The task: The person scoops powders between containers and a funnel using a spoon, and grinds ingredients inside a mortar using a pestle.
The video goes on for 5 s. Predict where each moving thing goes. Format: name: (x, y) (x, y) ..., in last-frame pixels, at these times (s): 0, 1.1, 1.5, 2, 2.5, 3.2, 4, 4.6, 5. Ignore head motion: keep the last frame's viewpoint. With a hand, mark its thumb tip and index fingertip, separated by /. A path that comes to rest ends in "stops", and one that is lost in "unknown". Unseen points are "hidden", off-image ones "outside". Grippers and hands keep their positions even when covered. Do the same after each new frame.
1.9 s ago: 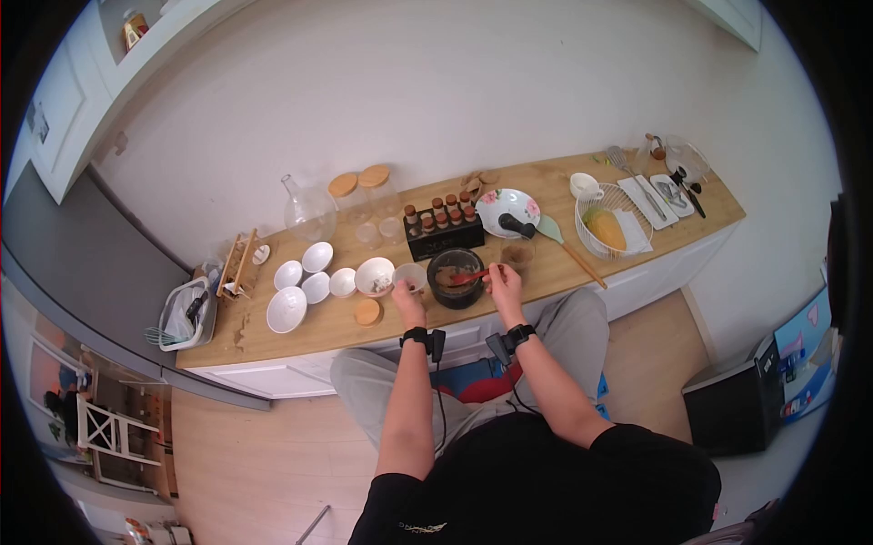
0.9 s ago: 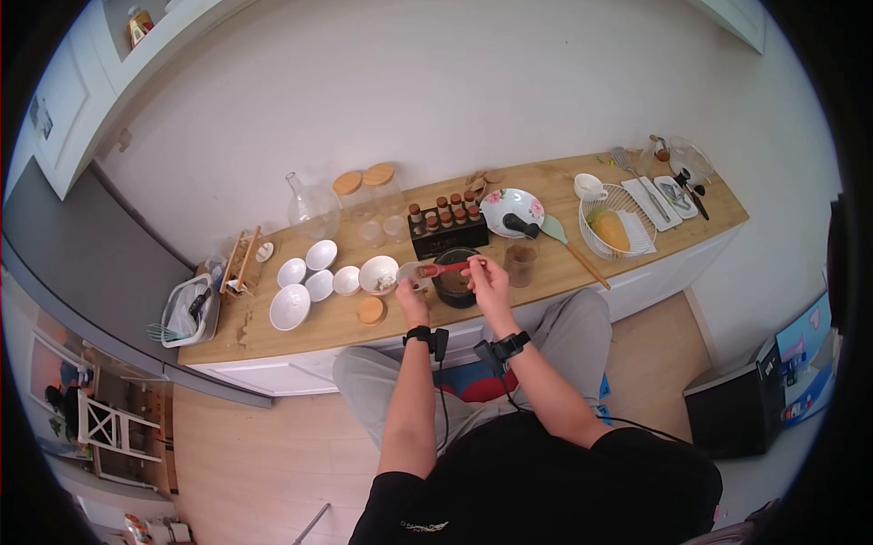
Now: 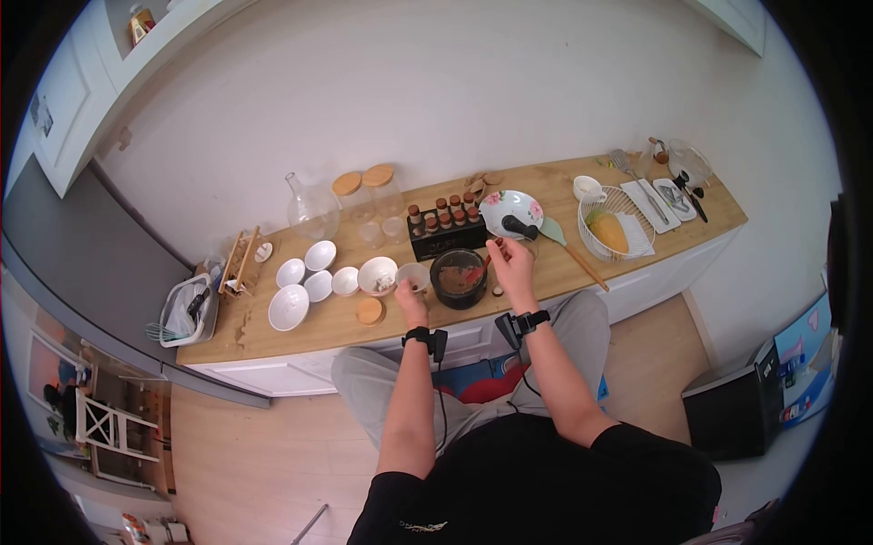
red long-handled spoon: (479, 266) (477, 270) (453, 264) (450, 268) (483, 260) (475, 277) (467, 262) (444, 268) (474, 255)
right hand: (490, 241)/(493, 247) (505, 263)/(498, 265) (485, 257)/(478, 258) (469, 267)/(466, 262) (489, 246)/(491, 246) (496, 269)/(491, 272) (502, 257)/(492, 258) (466, 267)/(461, 262) (499, 250)/(494, 247)

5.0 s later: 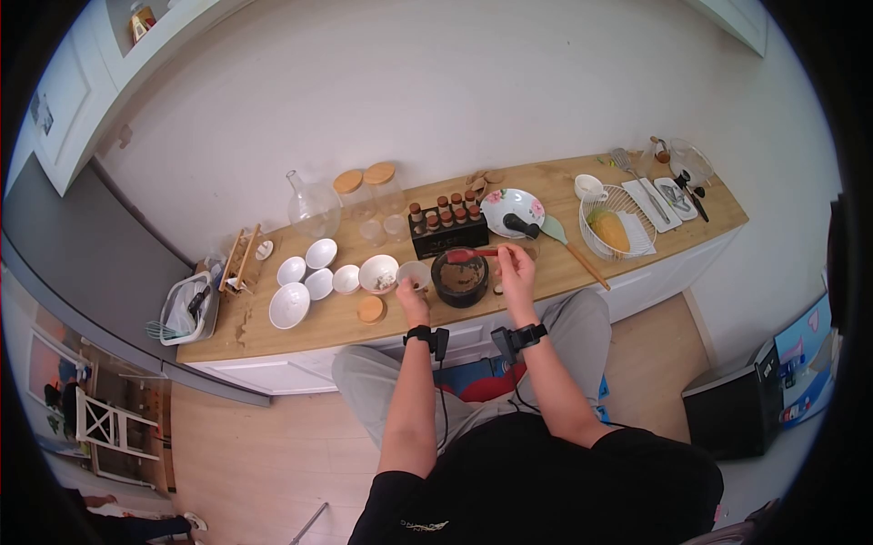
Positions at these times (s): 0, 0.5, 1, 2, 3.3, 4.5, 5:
red long-handled spoon: (476, 253) (473, 260) (472, 273) (448, 261) (475, 275) (447, 261) (477, 263)
right hand: (501, 248)/(496, 245) (484, 251)/(484, 247) (497, 264)/(492, 267) (471, 260)/(467, 255) (495, 264)/(491, 272) (467, 263)/(461, 255) (489, 248)/(487, 252)

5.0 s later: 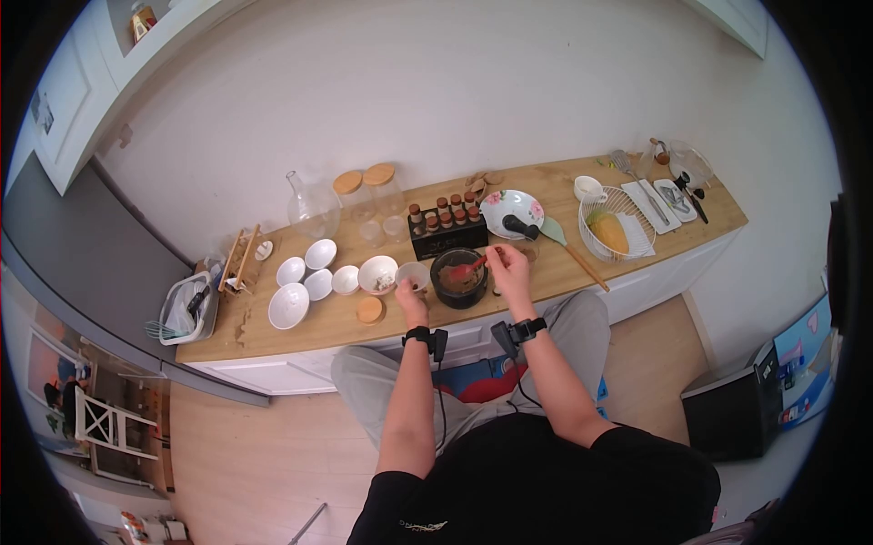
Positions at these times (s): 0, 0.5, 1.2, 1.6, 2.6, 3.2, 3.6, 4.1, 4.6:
red long-handled spoon: (476, 264) (465, 268) (470, 269) (479, 269) (472, 274) (472, 265) (451, 262) (466, 254) (480, 273)
right hand: (488, 249)/(486, 253) (472, 260)/(476, 262) (475, 259)/(477, 259) (488, 257)/(491, 257) (497, 271)/(492, 271) (505, 264)/(499, 263) (479, 264)/(475, 257) (489, 256)/(486, 249) (487, 250)/(494, 253)

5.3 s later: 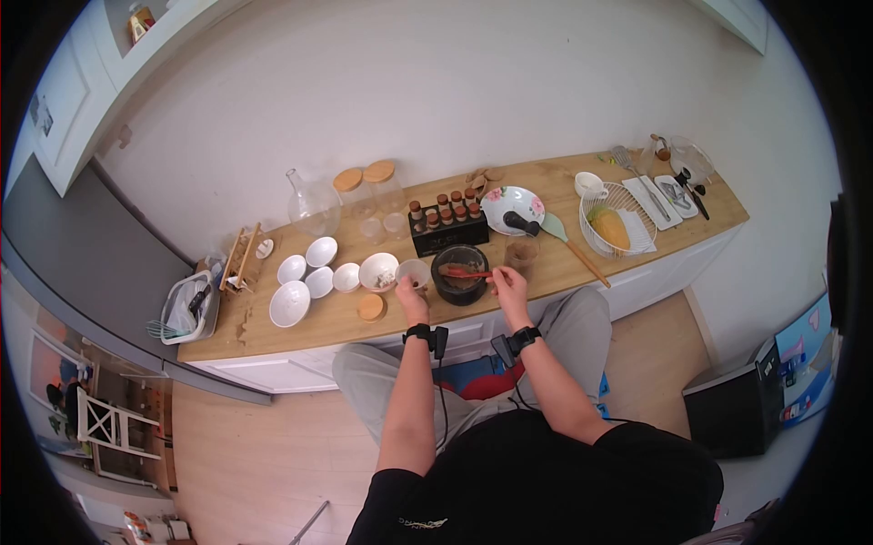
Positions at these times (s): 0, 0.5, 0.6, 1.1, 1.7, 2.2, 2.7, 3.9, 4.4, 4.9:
red long-handled spoon: (472, 274) (466, 260) (462, 257) (447, 265) (454, 251) (481, 253) (483, 255) (482, 256) (477, 264) (474, 262)
left hand: (402, 275)/(417, 277) (404, 276)/(418, 278) (404, 276)/(417, 278) (403, 276)/(419, 276) (403, 277)/(415, 275) (405, 280)/(417, 279) (405, 289)/(411, 282) (395, 294)/(409, 290) (393, 279)/(400, 271) (402, 263)/(415, 264)
right hand: (495, 269)/(491, 270) (500, 259)/(495, 259) (496, 257)/(492, 256) (468, 268)/(464, 260) (483, 254)/(479, 247) (504, 248)/(501, 245) (497, 248)/(499, 247) (489, 258)/(492, 253) stops

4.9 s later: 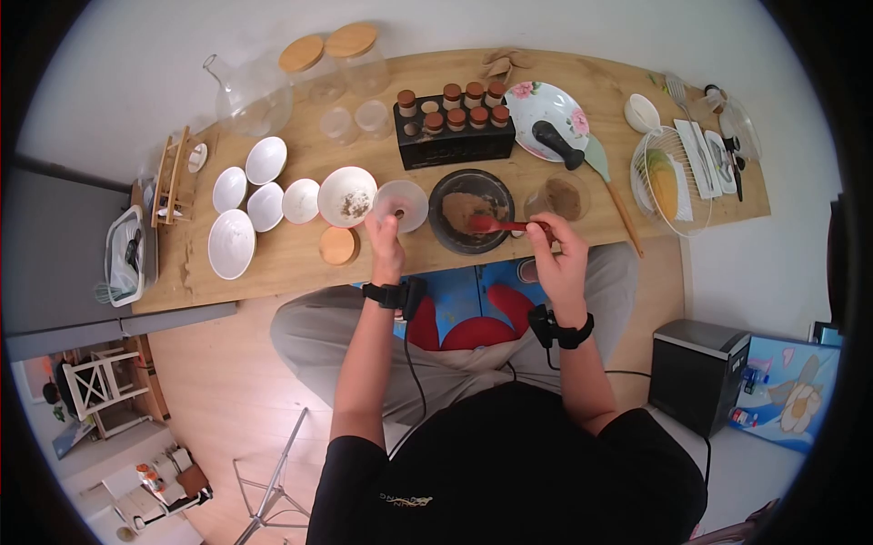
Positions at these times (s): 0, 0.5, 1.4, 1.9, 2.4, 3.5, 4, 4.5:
red long-handled spoon: (506, 226) (506, 224) (505, 206) (500, 217) (493, 218) (504, 197) (492, 214) (505, 201)
left hand: (388, 217)/(407, 203) (385, 222)/(392, 190) (338, 203)/(378, 163) (342, 189)/(379, 155) (334, 195)/(374, 155) stops
right hand: (531, 225)/(534, 220) (531, 226)/(533, 219) (527, 216)/(535, 205) (535, 227)/(532, 217) (538, 227)/(531, 218) (539, 219)/(543, 203) (535, 223)/(528, 215) (560, 217)/(547, 207)

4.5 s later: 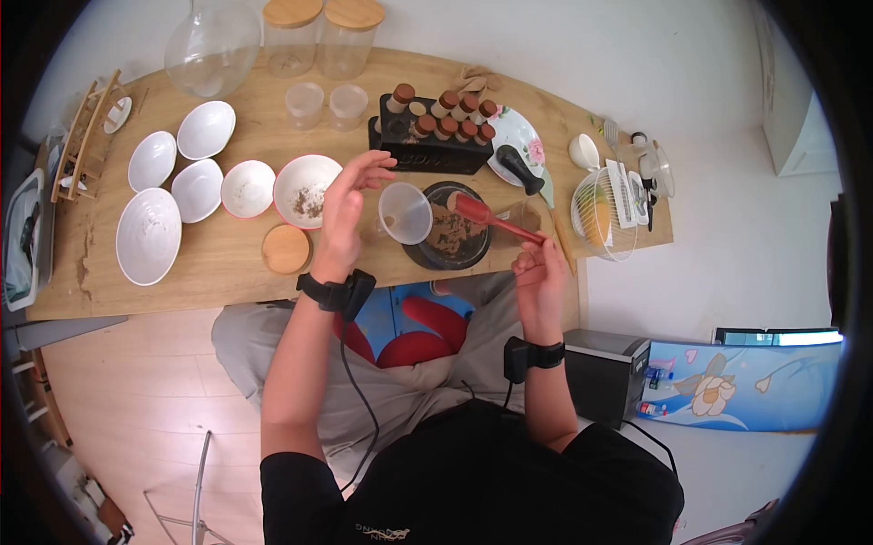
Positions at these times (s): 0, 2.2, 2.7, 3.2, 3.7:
red long-handled spoon: (496, 221) (505, 213) (515, 207) (480, 228) (467, 232)
right hand: (551, 242)/(538, 232) (568, 233)/(557, 219) (563, 243)/(563, 223) (519, 231)/(515, 225) (519, 240)/(508, 234)

